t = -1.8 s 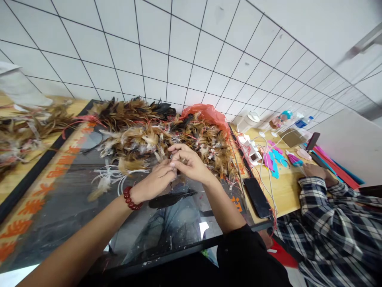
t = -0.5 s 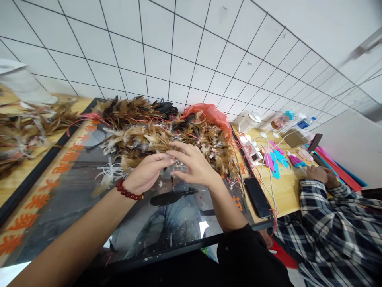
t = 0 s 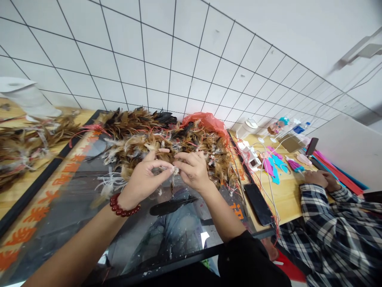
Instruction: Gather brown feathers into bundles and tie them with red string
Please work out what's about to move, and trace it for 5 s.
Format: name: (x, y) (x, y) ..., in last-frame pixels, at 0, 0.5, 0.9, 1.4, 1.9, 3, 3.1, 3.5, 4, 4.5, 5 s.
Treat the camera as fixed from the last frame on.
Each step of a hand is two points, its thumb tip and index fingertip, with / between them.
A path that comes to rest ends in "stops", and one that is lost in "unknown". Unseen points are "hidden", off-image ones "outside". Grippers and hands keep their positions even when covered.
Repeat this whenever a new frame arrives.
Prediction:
brown feather bundle with string: (173, 167) (169, 170) (169, 169) (169, 161) (171, 162) (173, 161) (173, 161) (176, 160) (176, 161) (176, 162) (173, 162)
left hand: (175, 169)/(175, 171) (166, 171)/(172, 169) (167, 172)/(173, 170) (164, 161)/(163, 166) (167, 163)/(162, 167) (170, 163)/(168, 168) (169, 162)/(167, 167) (176, 164)/(174, 163) (175, 164)/(174, 166) (176, 163)/(172, 164) (174, 168)/(166, 164)
right hand: (180, 165)/(172, 167) (170, 174)/(169, 168) (174, 166)/(173, 169) (183, 160)/(182, 162) (181, 160)/(180, 161) (184, 161)/(179, 160) (183, 161)/(178, 161) (184, 162)/(183, 164) (183, 164)/(180, 159) (184, 161)/(180, 165) (184, 164)/(176, 162)

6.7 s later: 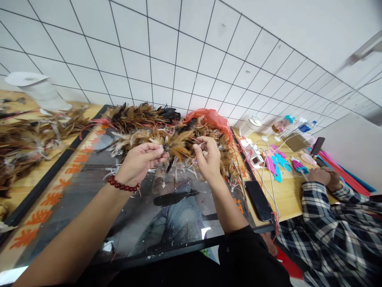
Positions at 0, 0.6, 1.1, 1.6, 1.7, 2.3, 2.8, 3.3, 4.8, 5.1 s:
brown feather bundle with string: (177, 146) (183, 153) (179, 159) (161, 154) (138, 149) (115, 150) (89, 157) (177, 150) hidden hidden
left hand: (167, 152)/(161, 150) (163, 163)/(167, 163) (169, 170)/(164, 167) (157, 165)/(153, 164) (131, 161)/(125, 161) (104, 164)/(96, 163) (80, 166)/(72, 171) (169, 162)/(164, 159) unknown
right hand: (194, 146)/(196, 140) (179, 155)/(178, 156) (193, 147)/(192, 144) (193, 151)/(192, 150) (208, 144)/(207, 143) (235, 139)/(235, 137) (256, 138)/(255, 137) (225, 146)/(224, 144) (192, 167)/(188, 165) (176, 161)/(169, 157)

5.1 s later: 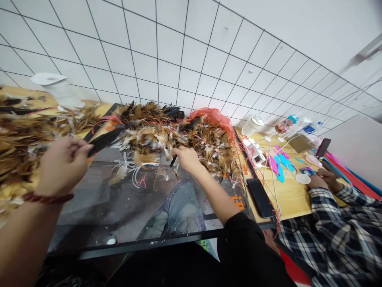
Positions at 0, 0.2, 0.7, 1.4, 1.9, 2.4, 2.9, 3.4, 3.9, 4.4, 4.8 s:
large black feather: hidden (127, 138) (128, 148) (118, 149) stops
small tuft of brown feathers: hidden hidden hidden hidden hidden hidden (169, 171) (164, 166) (170, 172) (176, 166) (215, 146)
right hand: (179, 156)/(173, 153) (179, 158)/(177, 159) (161, 149)/(165, 139) (174, 170)/(175, 165) (206, 143)/(206, 139) (179, 158)/(177, 159) (175, 167)/(172, 168) (166, 167)/(166, 159) (169, 158)/(169, 160) (176, 163)/(176, 165) (211, 146)/(210, 143)

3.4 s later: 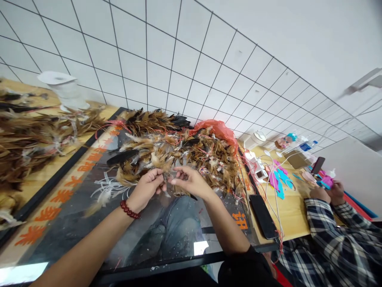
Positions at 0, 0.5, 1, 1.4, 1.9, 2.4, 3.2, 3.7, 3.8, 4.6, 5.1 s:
small black feather: (193, 197) (193, 197) (193, 197) (193, 197) (183, 186) (179, 188) (179, 175) (178, 171) (178, 171) (173, 166) (143, 152)
small tuft of brown feathers: (170, 179) (177, 186) (182, 179) (222, 160) hidden hidden hidden hidden hidden hidden hidden
left hand: (170, 174)/(168, 178) (173, 179)/(170, 184) (161, 167)/(157, 168) (159, 166)/(156, 168) (173, 177)/(169, 178) (181, 188)/(176, 190) (173, 183)/(172, 183) (171, 181)/(168, 178) (171, 181)/(170, 178) (171, 177)/(169, 177) (152, 163)/(148, 163)
right hand: (172, 180)/(172, 171) (176, 170)/(176, 172) (182, 175)/(182, 177) (219, 160)/(217, 156) (191, 189)/(188, 190) (184, 187)/(182, 185) (188, 191)/(186, 188) (197, 188)/(198, 190) (195, 184)/(198, 186) (205, 195)/(199, 192) (179, 170)/(172, 162)

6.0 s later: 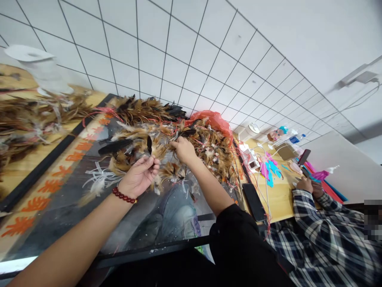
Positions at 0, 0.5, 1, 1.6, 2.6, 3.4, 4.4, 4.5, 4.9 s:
small black feather: (149, 145) (146, 144) (145, 142) (150, 146) (153, 147) (155, 147) (157, 148) (160, 151) (170, 156)
curved dark brown feather: hidden hidden hidden hidden hidden (189, 144) (177, 171) (176, 173) (171, 175)
left hand: (157, 159)/(153, 158) (155, 157)/(149, 157) (153, 157)/(147, 156) (155, 161)/(152, 159) (157, 162)/(153, 161) (159, 162)/(155, 161) (161, 163)/(158, 161) (163, 165)/(160, 163) (168, 170)/(166, 167)
right hand: (177, 147)/(172, 145) (194, 139)/(190, 135) (193, 127)/(192, 130) unknown

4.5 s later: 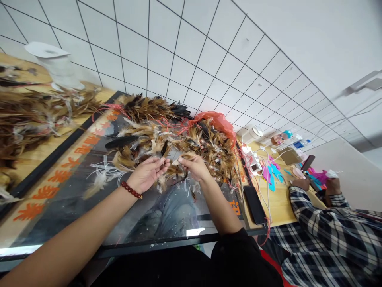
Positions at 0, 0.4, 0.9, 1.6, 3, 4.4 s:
small black feather: (164, 148) (173, 153) hidden hidden hidden hidden
left hand: (166, 162)/(164, 160) (171, 167)/(169, 165) (173, 170)/(170, 168) (171, 164)/(171, 164) (166, 157)/(165, 158) (158, 154)/(159, 154)
right hand: (178, 159)/(179, 159) (169, 162)/(170, 162) (173, 169)/(174, 166) (167, 168)/(172, 148) (181, 162)/(182, 163) (212, 144)/(210, 139)

